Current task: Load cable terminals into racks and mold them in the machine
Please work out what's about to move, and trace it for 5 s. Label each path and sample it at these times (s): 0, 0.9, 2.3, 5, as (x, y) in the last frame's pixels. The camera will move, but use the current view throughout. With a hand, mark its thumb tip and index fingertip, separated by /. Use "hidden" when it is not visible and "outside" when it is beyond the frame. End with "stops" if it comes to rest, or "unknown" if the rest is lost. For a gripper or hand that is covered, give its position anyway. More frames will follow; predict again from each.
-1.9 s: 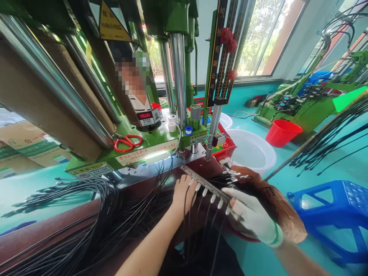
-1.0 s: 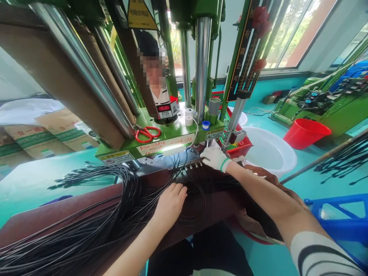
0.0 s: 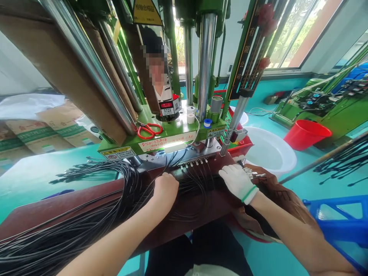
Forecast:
large bundle of black cables: (118, 215) (89, 228) (65, 234) (104, 220)
left hand: (168, 183)/(170, 187) (127, 206)/(124, 196) (58, 218)/(65, 216) (177, 149)/(178, 148)
right hand: (225, 175)/(222, 176) (149, 173)/(149, 173) (139, 187)/(138, 188) unknown

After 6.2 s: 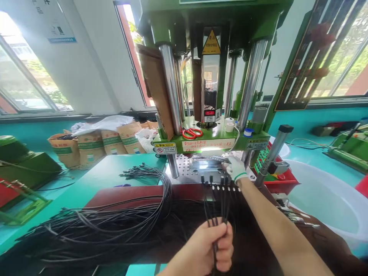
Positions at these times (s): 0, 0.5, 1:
metal terminal rack: (219, 159) (225, 174) (219, 179)
bunch of black cables with molded plugs: (217, 222) (123, 173) hidden
left hand: (223, 222)/(225, 230) (130, 166)/(129, 167) unknown
right hand: (229, 156)/(228, 157) (238, 175)/(236, 173) (242, 181)/(238, 179)

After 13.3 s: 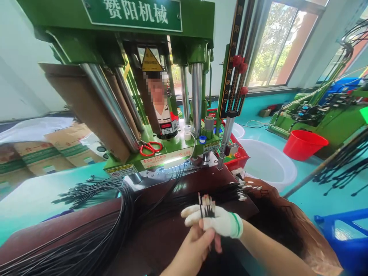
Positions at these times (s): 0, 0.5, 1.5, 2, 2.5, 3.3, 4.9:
bunch of black cables with metal terminals: (207, 226) (206, 225) (195, 222) (203, 224) (203, 225) (202, 226) hidden
left hand: (212, 230)/(216, 233) (214, 208)/(217, 215) (205, 201)/(200, 207) (217, 206)/(208, 211) stops
right hand: (204, 223)/(188, 219) (196, 205)/(185, 195) (217, 199)/(215, 199) (219, 197)/(211, 192) (218, 197)/(211, 192) (215, 200)/(209, 192) (214, 201)/(209, 191)

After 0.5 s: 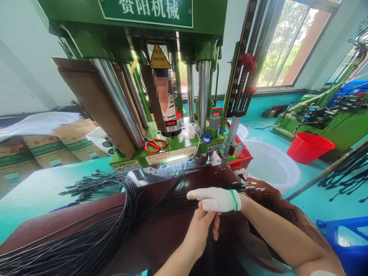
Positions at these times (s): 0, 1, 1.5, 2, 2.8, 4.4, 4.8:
bunch of black cables with metal terminals: (209, 224) (198, 220) (205, 223) (206, 224) (205, 225) hidden (201, 226)
left hand: (217, 207)/(220, 215) (209, 200)/(203, 206) (220, 205)/(210, 210) stops
right hand: (200, 203)/(189, 193) (220, 198)/(218, 198) (222, 196)/(214, 192) (222, 197)/(214, 191) (218, 200)/(212, 191) stops

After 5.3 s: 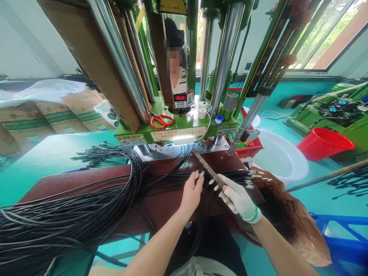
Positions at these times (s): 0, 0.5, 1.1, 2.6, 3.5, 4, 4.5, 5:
metal terminal rack: (209, 170) (208, 174) (208, 173) (203, 180) (206, 178) (195, 160) (199, 160) (199, 161)
bunch of black cables with metal terminals: (202, 205) (202, 207) (201, 208) (199, 212) (205, 214) (203, 190) stops
left hand: (202, 176)/(201, 181) (207, 178)/(203, 185) (196, 173)/(193, 180) (191, 178)/(189, 184) (194, 182)/(194, 183) (173, 177)/(174, 175) (175, 153)/(173, 157) (176, 157)/(174, 161)
right hand: (223, 185)/(218, 175) (221, 187)/(215, 176) (222, 186)/(216, 176) (220, 190)/(212, 181) (226, 189)/(216, 178) (213, 160)/(212, 161) (212, 153)/(209, 154) (213, 154)/(209, 155)

